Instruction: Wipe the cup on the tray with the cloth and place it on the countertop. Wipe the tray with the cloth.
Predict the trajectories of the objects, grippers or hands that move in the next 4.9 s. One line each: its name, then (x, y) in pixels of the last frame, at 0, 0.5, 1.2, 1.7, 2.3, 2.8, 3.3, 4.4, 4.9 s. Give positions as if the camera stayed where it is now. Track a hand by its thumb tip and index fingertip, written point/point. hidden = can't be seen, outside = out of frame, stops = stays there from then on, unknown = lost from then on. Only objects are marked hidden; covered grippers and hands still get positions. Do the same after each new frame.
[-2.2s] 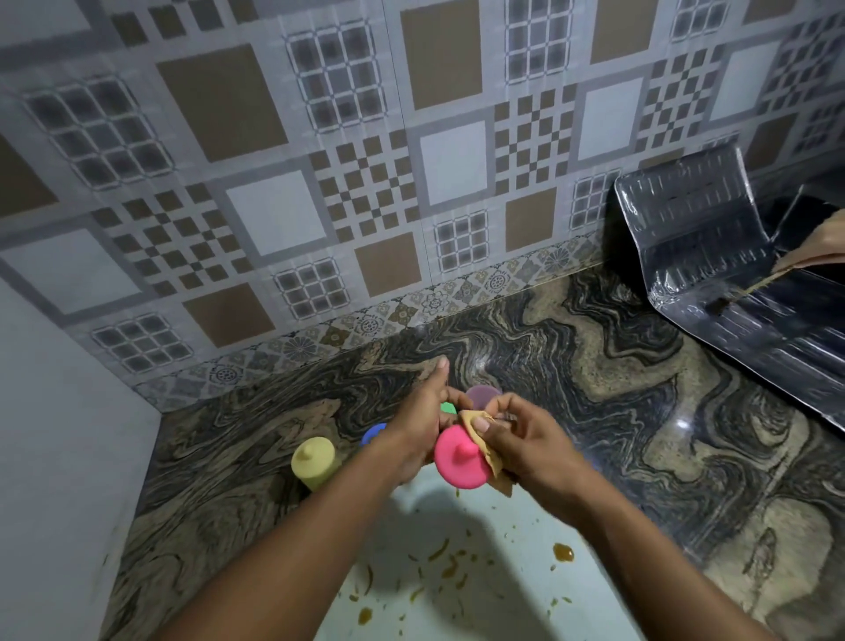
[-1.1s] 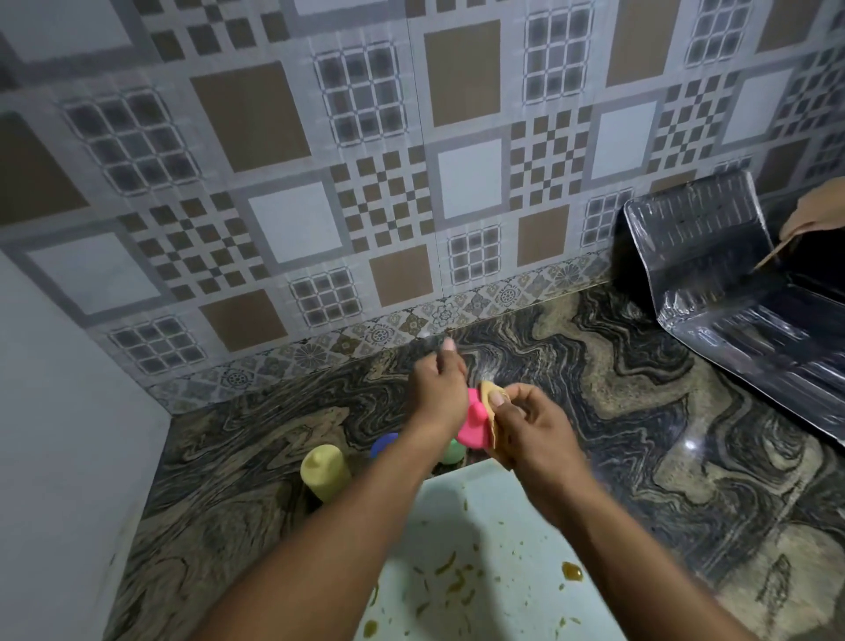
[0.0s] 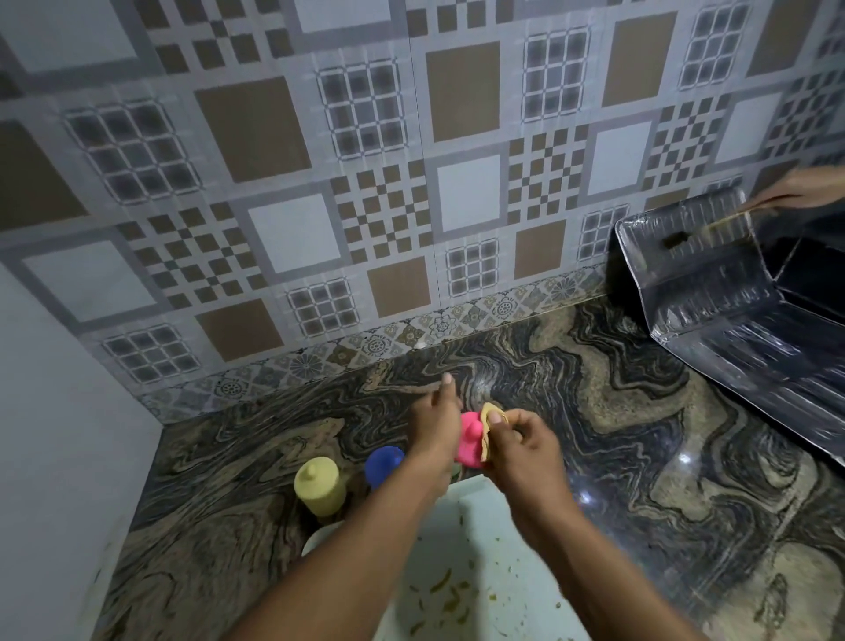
yellow cloth: (490, 428) (488, 434) (502, 438) (554, 430) (536, 445) (528, 449) (544, 466) (331, 557) (327, 563)
pink cup lid: (471, 439) (465, 430) (477, 431) (487, 416) (496, 427) (497, 424) (488, 426) stops
left hand: (445, 372)/(466, 409) (447, 367)/(465, 399) (488, 420)/(488, 408) (490, 408)/(483, 400) (503, 422)/(491, 418) (501, 423)/(491, 417) (485, 411)/(480, 406) (311, 572)/(301, 603) (309, 569)/(301, 591)
right hand: (490, 410)/(493, 424) (487, 414)/(491, 424) (505, 410)/(505, 419) (581, 385)/(547, 408) (537, 423)/(528, 427) (528, 436)/(520, 432) (538, 457)/(526, 452) (347, 568)/(340, 548) (357, 590)/(338, 561)

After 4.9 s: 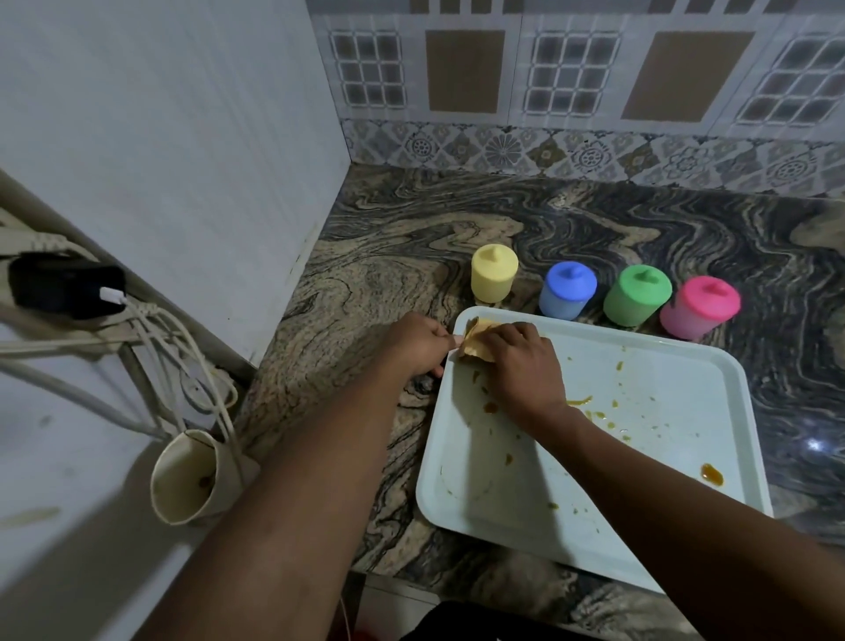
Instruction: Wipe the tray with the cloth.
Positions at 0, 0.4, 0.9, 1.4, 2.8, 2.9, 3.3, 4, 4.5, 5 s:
yellow cloth: (478, 338) (454, 433) (486, 528) (518, 316) (508, 376) (507, 379) (494, 523) (555, 363) (599, 544) (581, 419)
pale blue plastic tray: (590, 439) (590, 439) (590, 439) (590, 439) (583, 466) (584, 460) (587, 463) (588, 461) (595, 464) (595, 464)
left hand: (462, 335)/(451, 347) (459, 334)/(446, 348) (457, 340)/(441, 356) (460, 338)/(441, 358) (457, 340)/(438, 349) (456, 340)/(438, 350) (456, 340)/(438, 351) (490, 419)/(487, 377) stops
right hand: (498, 371)/(486, 341) (479, 463)/(462, 436) (505, 532)/(492, 529) (545, 339)/(524, 324) (533, 400)/(514, 375) (534, 401)/(513, 379) (516, 582)/(499, 541) (590, 406)/(566, 376) (634, 563)/(597, 548) (617, 462)/(594, 431)

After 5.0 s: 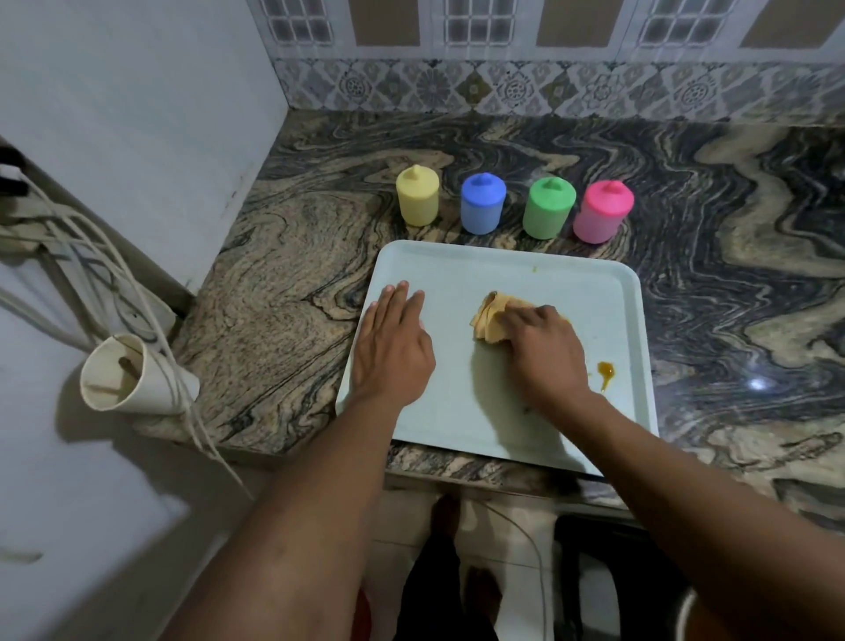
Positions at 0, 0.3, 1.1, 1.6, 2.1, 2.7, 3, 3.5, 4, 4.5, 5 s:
yellow cloth: (496, 317) (491, 446) (577, 351) (532, 278) (527, 356) (531, 275) (512, 281) (573, 324) (582, 456) (592, 324) (632, 419)
left hand: (416, 320)/(413, 289) (417, 322)/(414, 290) (434, 314)/(433, 277) (478, 330)/(472, 294) stops
right hand: (525, 349)/(511, 329) (533, 471)/(498, 445) (600, 371)/(573, 349) (556, 313)/(541, 285) (551, 391)/(526, 360) (567, 297)/(542, 275) (551, 300)/(531, 283) (615, 353)/(586, 325) (630, 474)/(584, 447) (615, 350)/(602, 342) (653, 401)/(636, 390)

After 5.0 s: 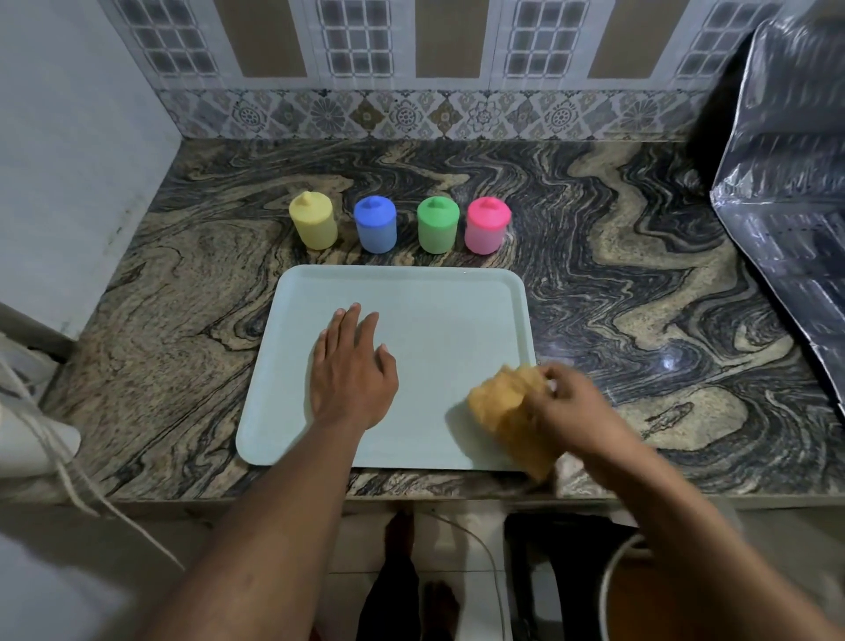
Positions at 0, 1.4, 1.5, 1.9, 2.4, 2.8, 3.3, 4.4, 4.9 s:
yellow cloth: (512, 414) (510, 448) (511, 446) (483, 293) (514, 397) (513, 284) (528, 418) (440, 453) (237, 454)
left hand: (380, 348)/(369, 313) (379, 349)/(368, 313) (379, 348)/(368, 313) (379, 349)/(368, 314) (379, 348)/(368, 313) (379, 348)/(368, 313) (379, 348)/(368, 312) (287, 317)/(268, 327) (287, 319)/(271, 326)
right hand: (527, 395)/(515, 386) (533, 498)/(496, 479) (540, 436)/(501, 433) (477, 323)/(485, 293) (524, 385)/(492, 388) (513, 311)/(504, 288) (527, 460)/(520, 409) (401, 496)/(429, 439) (209, 510)/(212, 449)

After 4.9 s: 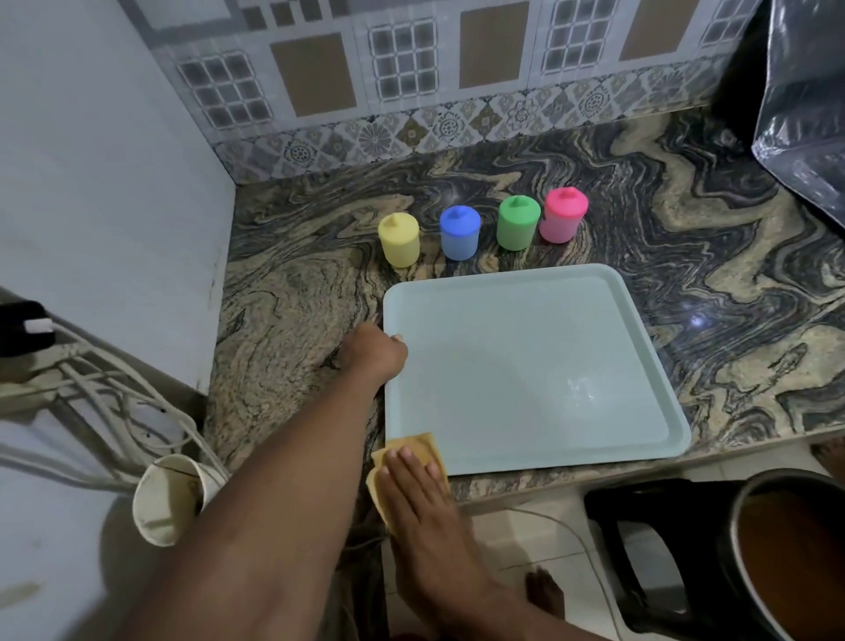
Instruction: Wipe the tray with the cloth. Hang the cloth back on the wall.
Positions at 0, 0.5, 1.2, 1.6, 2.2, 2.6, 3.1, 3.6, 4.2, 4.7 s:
yellow cloth: (404, 470) (477, 305) (401, 340) (400, 371) (455, 284) (430, 290) (572, 267) (416, 385) (512, 377) (517, 291)
pale blue plastic tray: (523, 365) (525, 367) (531, 368) (529, 370) (526, 373) (527, 373) (523, 376) (526, 374) (522, 378) (551, 364)
left hand: (398, 337)/(379, 347) (383, 364)/(389, 378) (367, 333)/(384, 371) (388, 326)/(381, 344) (387, 325)/(382, 334) (388, 321)/(384, 339) (387, 323)/(382, 338) (388, 320)/(385, 341) (387, 324)/(380, 342) (477, 274)/(470, 271)
right hand: (397, 528)/(380, 470) (469, 306)/(458, 286) (425, 374)/(396, 350) (421, 409)/(393, 380) (482, 310)/(455, 282) (453, 318)/(427, 292) (582, 291)/(571, 270) (430, 429)/(405, 386) (540, 354)/(506, 345) (547, 273)/(519, 266)

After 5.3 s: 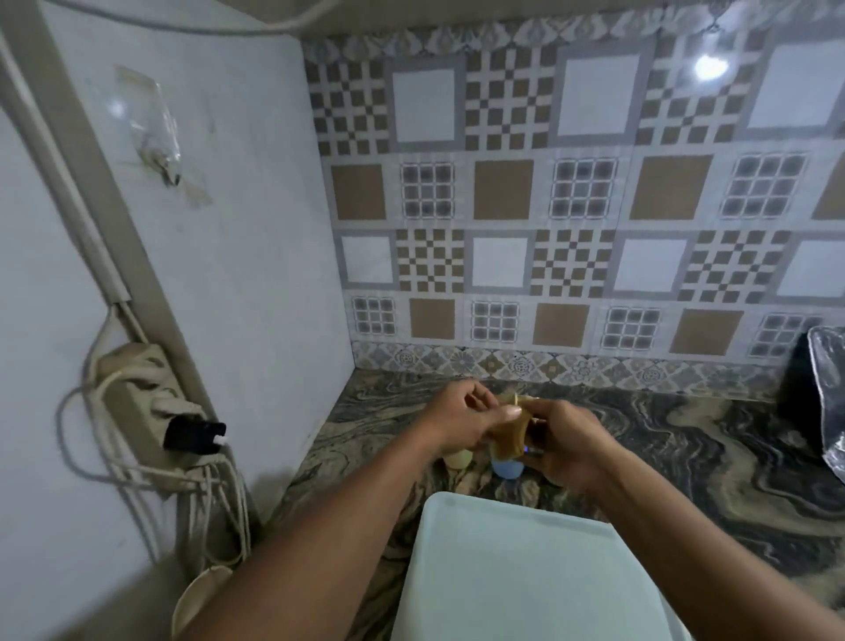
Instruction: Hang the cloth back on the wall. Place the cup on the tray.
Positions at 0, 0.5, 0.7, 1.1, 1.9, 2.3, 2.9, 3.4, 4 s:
yellow cloth: (511, 430) (462, 382) (426, 367) (320, 313) (199, 229) (197, 217) (180, 215) (180, 215) hidden
left hand: (516, 407)/(496, 407) (424, 347)/(433, 333) (417, 348)/(411, 347) (278, 278)/(273, 291) (149, 189)/(144, 178) (201, 226)/(170, 190) (262, 255)/(256, 246) (447, 367)/(441, 361) (467, 458)/(466, 416)
right hand: (524, 411)/(507, 419) (501, 354)/(481, 349) (455, 335)/(444, 338) (350, 259)/(344, 268) (201, 180)/(188, 190) (230, 217)/(193, 205) (327, 249)/(302, 247) (487, 342)/(471, 334) (495, 460)/(492, 420)

